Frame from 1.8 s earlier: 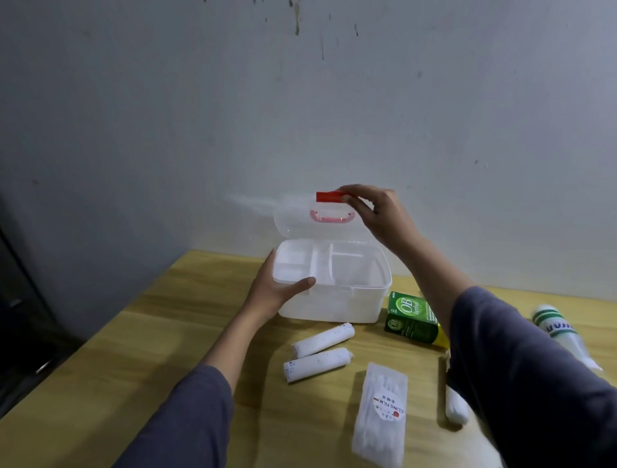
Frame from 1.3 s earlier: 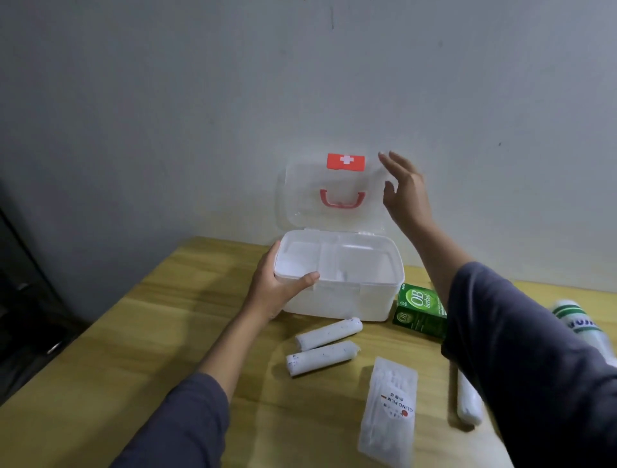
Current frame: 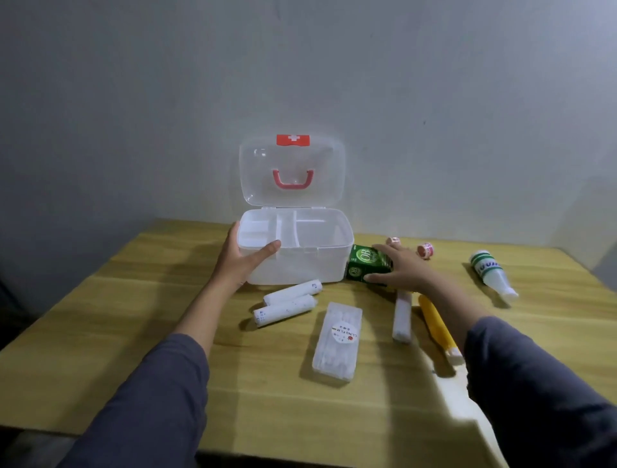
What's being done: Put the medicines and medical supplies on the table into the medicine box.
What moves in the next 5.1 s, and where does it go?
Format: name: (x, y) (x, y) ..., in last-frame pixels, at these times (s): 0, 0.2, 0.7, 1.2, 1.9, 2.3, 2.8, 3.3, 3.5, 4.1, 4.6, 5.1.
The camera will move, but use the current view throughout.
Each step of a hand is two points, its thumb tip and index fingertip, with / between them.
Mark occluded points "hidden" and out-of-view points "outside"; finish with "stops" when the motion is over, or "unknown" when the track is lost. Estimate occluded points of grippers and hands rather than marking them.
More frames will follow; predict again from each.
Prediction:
green and yellow medicine carton: (371, 264) (377, 261) (338, 216) (316, 231) (311, 229) (307, 234) (307, 238) (305, 243) (305, 243) (305, 243) (305, 243) hidden
clear plastic case with round label: (337, 341) (337, 341) (337, 341) (337, 341) (337, 341) (337, 341) (337, 341) (337, 341) (329, 341) (365, 227) (307, 229) (310, 236)
right hand: (365, 277)/(373, 245) (373, 274)/(382, 242) (331, 222)/(338, 193) (312, 245)/(305, 212) (306, 246)/(311, 213) (299, 247)/(301, 216) (299, 242)/(302, 233) (327, 285)/(349, 276) (300, 326)/(346, 307) (350, 240)/(375, 209) (308, 246)/(308, 224) (319, 251)/(313, 231)

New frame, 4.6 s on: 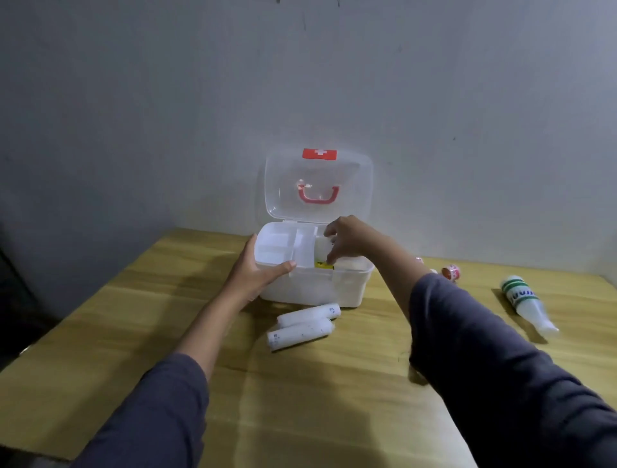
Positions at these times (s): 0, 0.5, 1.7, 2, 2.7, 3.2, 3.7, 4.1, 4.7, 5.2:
yellow bottle with white cap: (463, 352) (463, 352) (463, 352) (462, 339) (348, 242) (324, 255) stops
white bottle with green label: (527, 304) (527, 304) (527, 304) (527, 304) (527, 304) (527, 304) (527, 304) (527, 304) (502, 284) (369, 233)
left hand: (298, 263)/(273, 234) (296, 264)/(265, 232) (294, 255)/(256, 234) (295, 255)/(256, 237) (295, 258)/(266, 240) (295, 260)/(262, 237) (311, 264)/(278, 232) (312, 264)/(271, 233) stops
right hand: (327, 265)/(327, 241) (338, 270)/(332, 249) (425, 281)/(432, 274) (452, 353)/(476, 337) (338, 256)/(352, 233) (316, 268)/(319, 252) (322, 249)/(322, 232) (472, 273)/(480, 260) (515, 293)/(518, 290) (377, 223)/(386, 218)

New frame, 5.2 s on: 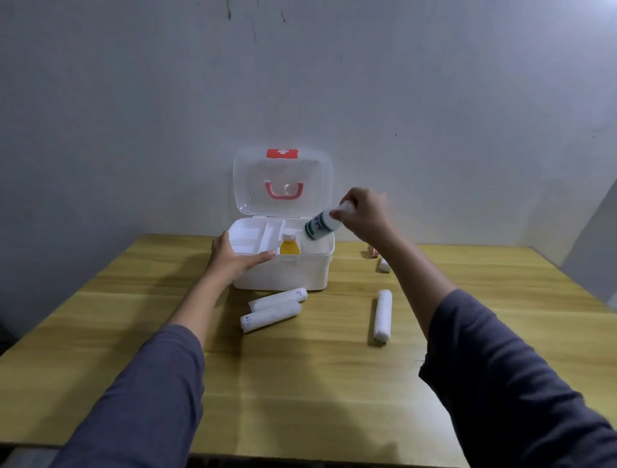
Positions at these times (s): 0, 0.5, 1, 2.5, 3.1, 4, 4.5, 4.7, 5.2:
white bottle with green label: (327, 221) (307, 239) hidden (310, 243) stops
pair of white bandage rolls: (274, 309) (274, 309) (274, 309) (323, 216) (322, 227) stops
red and white tape roll: (372, 251) (372, 251) (372, 251) (372, 251) (372, 251) (372, 251) (353, 250) (339, 237) (294, 192)
red and white tape roll: (405, 254) (405, 254) (405, 254) (405, 254) (405, 254) hidden hidden hidden (308, 190)
left hand: (278, 252)/(243, 231) (272, 252)/(235, 227) stops
right hand: (331, 211)/(339, 206) (301, 240)/(305, 230) (284, 241)/(286, 229) (311, 216)/(320, 202) (312, 224)/(317, 212) (380, 241)/(397, 236) (355, 246)/(354, 246) (352, 245)/(349, 242) (283, 199)/(290, 186)

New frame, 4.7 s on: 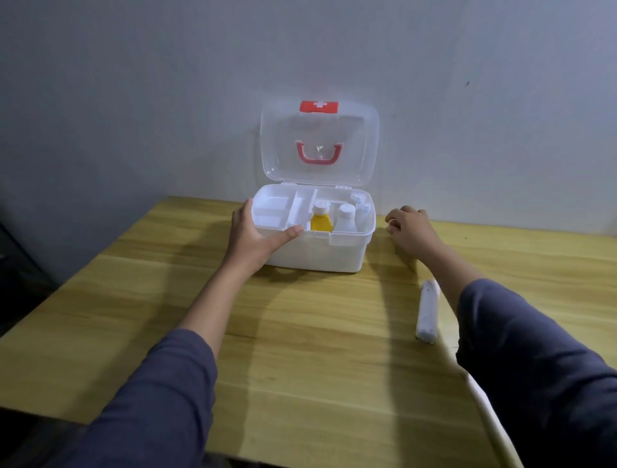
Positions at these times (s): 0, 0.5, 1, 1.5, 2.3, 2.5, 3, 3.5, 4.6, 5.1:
red and white tape roll: (380, 212) (332, 157) (270, 191) stops
red and white tape roll: hidden (349, 154) (308, 166) (273, 175) (270, 183) (272, 191) (281, 198) stops
long white bandage roll: (428, 311) (428, 311) hidden hidden hidden hidden hidden hidden hidden (453, 293)
right hand: (393, 222)/(390, 219) (317, 165)/(327, 149) (265, 200)/(267, 191) (262, 181)/(274, 185) (269, 197)/(270, 182) (274, 197)/(271, 189) (279, 200)/(278, 200) (281, 206)/(273, 199) (396, 267)/(408, 247) (442, 293)/(451, 277)

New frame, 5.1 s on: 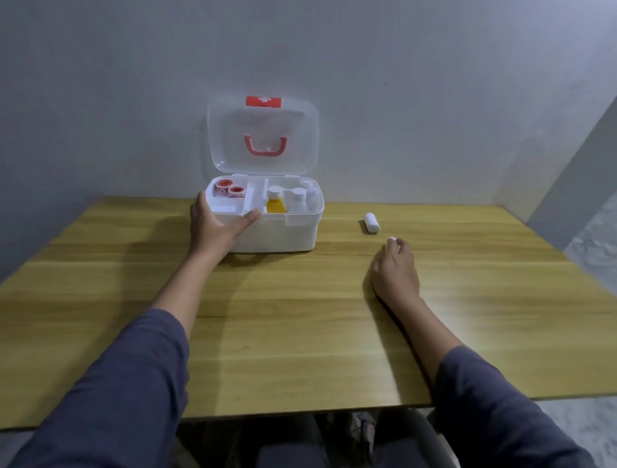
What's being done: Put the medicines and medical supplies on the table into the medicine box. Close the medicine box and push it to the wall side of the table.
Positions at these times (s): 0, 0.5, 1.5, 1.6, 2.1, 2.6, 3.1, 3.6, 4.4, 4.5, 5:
long white bandage roll: (391, 253) (376, 218) hidden hidden hidden (256, 203) (256, 197) stops
short white bandage roll: (371, 223) (365, 217) (247, 172) (231, 188) (229, 203) stops
right hand: (383, 258)/(389, 245) (359, 220)/(369, 216) (243, 171)/(242, 158) (233, 189)/(225, 178) (222, 198)/(218, 193) (237, 184)/(245, 182) (245, 206)/(245, 189) (300, 106)/(302, 95) (289, 125)/(285, 112) (285, 131)/(281, 112) (277, 149)/(277, 131)

